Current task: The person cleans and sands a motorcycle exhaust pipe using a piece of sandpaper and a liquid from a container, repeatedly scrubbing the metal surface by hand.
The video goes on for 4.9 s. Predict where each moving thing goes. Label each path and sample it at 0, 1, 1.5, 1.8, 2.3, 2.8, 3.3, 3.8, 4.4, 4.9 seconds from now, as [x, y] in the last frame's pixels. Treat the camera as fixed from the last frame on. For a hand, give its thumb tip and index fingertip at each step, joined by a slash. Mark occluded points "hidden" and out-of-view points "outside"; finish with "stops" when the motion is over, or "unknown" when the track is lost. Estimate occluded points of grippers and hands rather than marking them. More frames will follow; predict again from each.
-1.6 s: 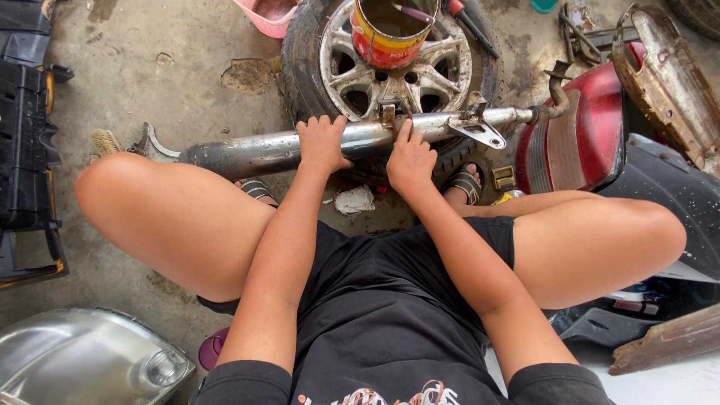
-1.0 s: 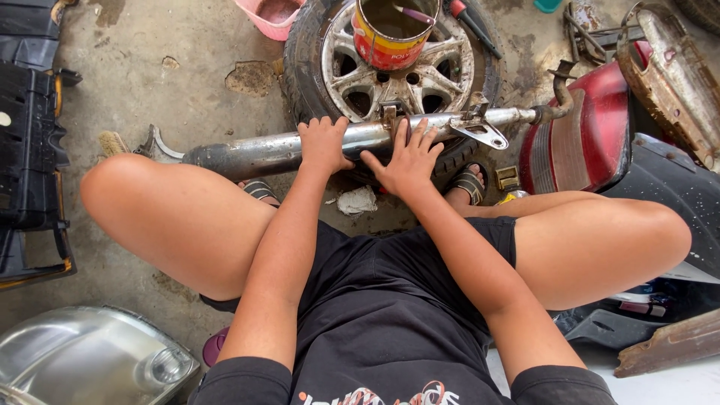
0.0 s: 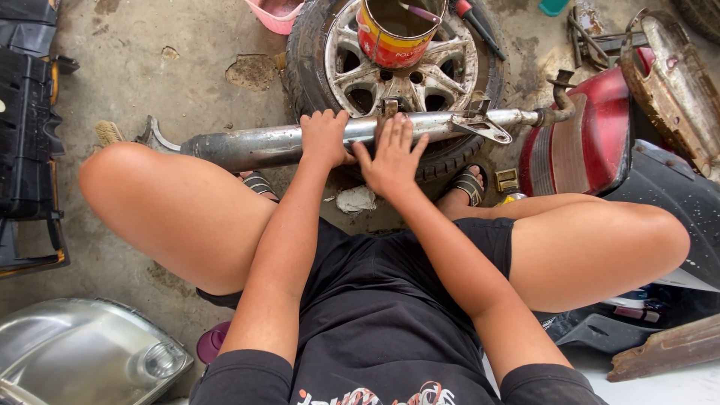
chrome motorcycle exhaust pipe: [362, 132] [366, 137] [362, 119] [371, 120] [374, 127] [366, 131] stops
folded reddish-brown sandpaper: [382, 124] [405, 126] [403, 96] [411, 89] [408, 87] [404, 89] [394, 93] [399, 94] stops
left hand: [350, 157]/[344, 118] [353, 165]/[343, 125] [357, 146]/[345, 107] [364, 144]/[356, 104] [362, 146]/[355, 110] stops
right hand: [353, 141]/[389, 121] [410, 150]/[399, 130] [422, 114]/[398, 97] [423, 95]/[405, 92] [416, 106]/[396, 92] [415, 112]/[392, 94] [401, 118]/[379, 98] [409, 117]/[386, 101] [404, 116]/[384, 95] [410, 117]/[387, 97]

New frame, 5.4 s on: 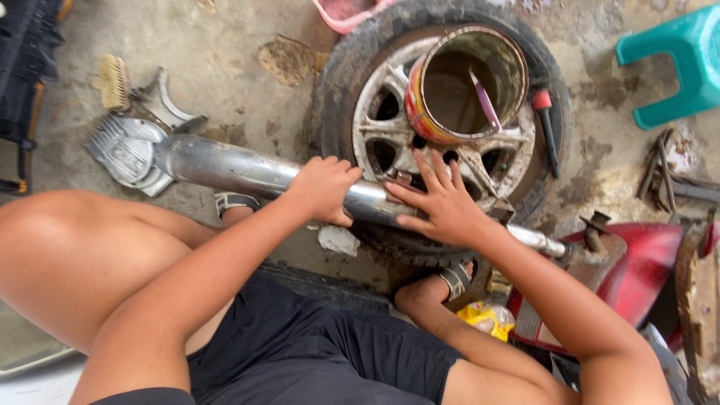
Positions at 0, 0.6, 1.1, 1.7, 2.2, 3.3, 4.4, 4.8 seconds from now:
folded reddish-brown sandpaper: [403, 188] [410, 185] [399, 185] [397, 180] [395, 175] [397, 189] [402, 171] [397, 184]
right hand: [396, 222]/[384, 187] [403, 218]/[397, 180] [367, 226]/[408, 171] [353, 234]/[400, 175] [356, 224]/[403, 163] [360, 230]/[402, 169] [372, 195]/[408, 158] [364, 223]/[402, 168]

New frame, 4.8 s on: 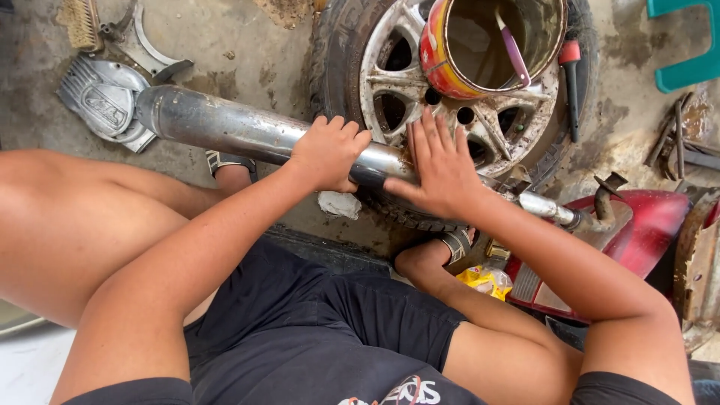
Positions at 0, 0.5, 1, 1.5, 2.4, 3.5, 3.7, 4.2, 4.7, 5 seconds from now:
folded reddish-brown sandpaper: [412, 142] [415, 135] [425, 144] [405, 151] [414, 136] [423, 146] [420, 145] [412, 143] [402, 142] [403, 155]
right hand: [376, 184]/[416, 124] [387, 166]/[421, 101] [381, 185]/[430, 123] [372, 198]/[405, 132] [432, 160]/[418, 124] [431, 166]/[435, 136] [453, 138]/[453, 120] [434, 164]/[421, 117] [427, 172]/[406, 130] [421, 177]/[405, 142]

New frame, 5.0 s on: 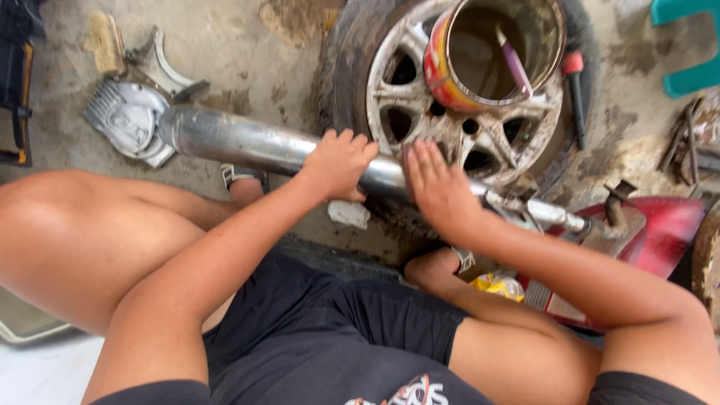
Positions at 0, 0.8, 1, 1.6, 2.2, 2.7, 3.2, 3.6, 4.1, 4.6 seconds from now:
folded reddish-brown sandpaper: [408, 164] [437, 154] [438, 149] [415, 166] [411, 168] [417, 150] [411, 164] [415, 166] [453, 133] [418, 165]
right hand: [427, 186]/[410, 152] [445, 176]/[436, 149] [431, 159]/[442, 162] [426, 188]/[408, 160] [423, 195]/[403, 162] [426, 175]/[416, 145] [420, 192]/[405, 160] [417, 195]/[403, 163] [454, 154]/[467, 160] [410, 214]/[408, 171]

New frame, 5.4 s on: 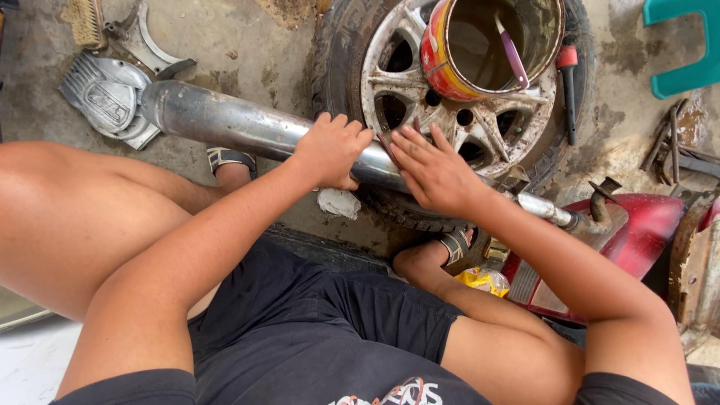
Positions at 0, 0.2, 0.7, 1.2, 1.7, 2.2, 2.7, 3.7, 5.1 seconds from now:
folded reddish-brown sandpaper: [395, 143] [412, 145] [407, 131] [421, 137] [414, 134] [417, 131] [418, 139] [422, 144] [412, 137]
right hand: [398, 173]/[384, 145] [424, 171]/[406, 151] [413, 160]/[394, 147] [431, 170]/[407, 156] [420, 166]/[400, 148] [422, 166]/[406, 149] [433, 167]/[410, 149] [432, 175]/[412, 151] [419, 168]/[400, 143]

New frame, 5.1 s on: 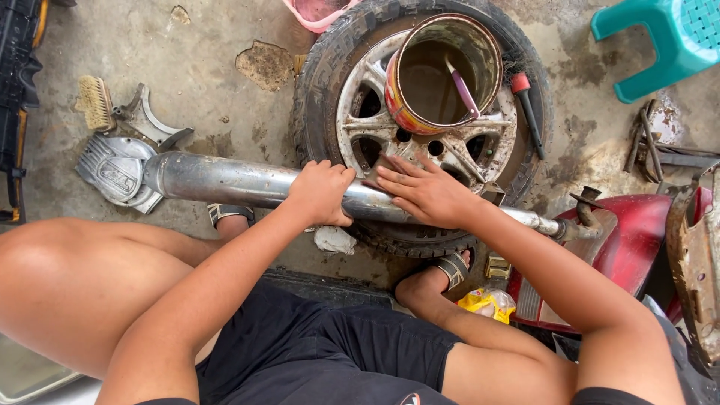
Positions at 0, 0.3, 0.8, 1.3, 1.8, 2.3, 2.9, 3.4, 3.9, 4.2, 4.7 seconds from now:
folded reddish-brown sandpaper: [382, 172] [391, 173] [385, 165] [389, 167] [400, 171] [386, 170] [398, 173] [391, 166] [379, 164] [392, 170] [388, 166]
left hand: [348, 223]/[349, 175] [349, 222]/[351, 174] [349, 222]/[349, 174] [350, 223]/[350, 175] [350, 222]/[349, 175] [349, 225]/[349, 177] [349, 225]/[349, 175] [350, 225]/[348, 178] [350, 223]/[348, 178] [350, 224]/[349, 177] [387, 197]/[386, 154]
right hand: [393, 200]/[373, 179] [403, 207]/[386, 184] [393, 200]/[374, 176] [403, 208]/[380, 178] [416, 206]/[394, 181] [399, 205]/[376, 178] [412, 209]/[391, 183] [402, 206]/[381, 181] [388, 203]/[369, 175] [403, 209]/[384, 179] [395, 205]/[376, 179]

